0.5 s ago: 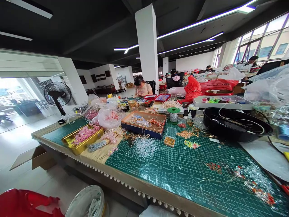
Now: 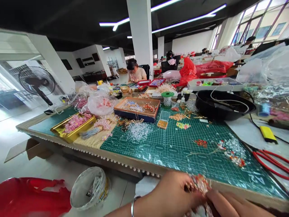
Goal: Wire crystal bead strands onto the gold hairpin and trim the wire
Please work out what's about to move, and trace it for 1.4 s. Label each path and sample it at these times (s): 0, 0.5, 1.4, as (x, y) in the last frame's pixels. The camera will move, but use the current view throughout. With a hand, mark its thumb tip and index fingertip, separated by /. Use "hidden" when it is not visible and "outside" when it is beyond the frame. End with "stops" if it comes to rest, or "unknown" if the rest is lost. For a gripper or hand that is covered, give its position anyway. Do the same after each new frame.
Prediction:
gold hairpin with crystal beads: (200, 188) (197, 175) (210, 177)
left hand: (215, 202)/(197, 200) (195, 173)/(187, 182) (203, 183)/(206, 203)

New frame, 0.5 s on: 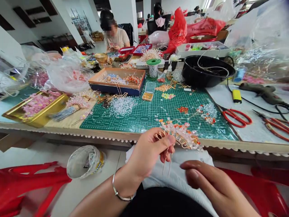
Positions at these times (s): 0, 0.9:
gold hairpin with crystal beads: (178, 137) (189, 137)
left hand: (176, 136)/(168, 144) (183, 143)/(184, 158)

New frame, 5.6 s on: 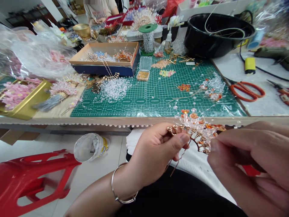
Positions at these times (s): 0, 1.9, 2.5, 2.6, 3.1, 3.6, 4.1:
gold hairpin with crystal beads: (195, 131) (185, 129) (189, 129) (190, 129) (199, 143) (228, 184) (231, 195)
left hand: (192, 133)/(185, 146) (188, 137)/(182, 151) (188, 135)/(184, 142) (188, 136)/(186, 140) (193, 151)/(196, 150) (207, 184)/(215, 189) (215, 196)/(207, 199)

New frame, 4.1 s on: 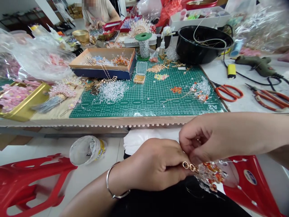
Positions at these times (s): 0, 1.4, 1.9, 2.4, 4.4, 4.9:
gold hairpin with crystal beads: (207, 172) (205, 159) (202, 160) (199, 155) (230, 18) (228, 20)
red-handled cutting pliers: (267, 98) (267, 98) (267, 98) (267, 98) (236, 49) (232, 50)
left hand: (195, 174)/(190, 179) (190, 147)/(183, 153) (189, 149)/(185, 155) (183, 143)/(179, 151) (220, 27)/(219, 30) (220, 25)/(217, 30)
right hand: (194, 160)/(198, 161) (197, 145)/(183, 131) unknown

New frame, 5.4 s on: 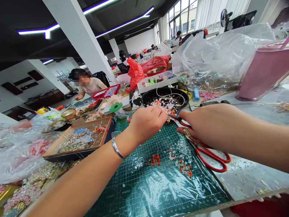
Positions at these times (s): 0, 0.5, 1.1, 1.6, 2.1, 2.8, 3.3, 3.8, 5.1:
gold hairpin with crystal beads: (165, 109) (166, 107) (169, 102) (167, 102) (174, 138) outside hidden outside outside
red-handled cutting pliers: (183, 124) (182, 121) (181, 114) (177, 110) (199, 126) (258, 169) stops
wired orange and clear bead strand: (181, 164) (181, 164) (181, 164) (181, 164) (181, 164) (181, 164) (181, 164) (177, 158) outside
left hand: (160, 116)/(161, 117) (160, 113)/(161, 116) (160, 106)/(161, 108) (158, 100)/(160, 102) unknown
right hand: (182, 127)/(189, 124) (185, 122)/(183, 118) (189, 114)/(186, 112) (177, 109)/(179, 105) unknown

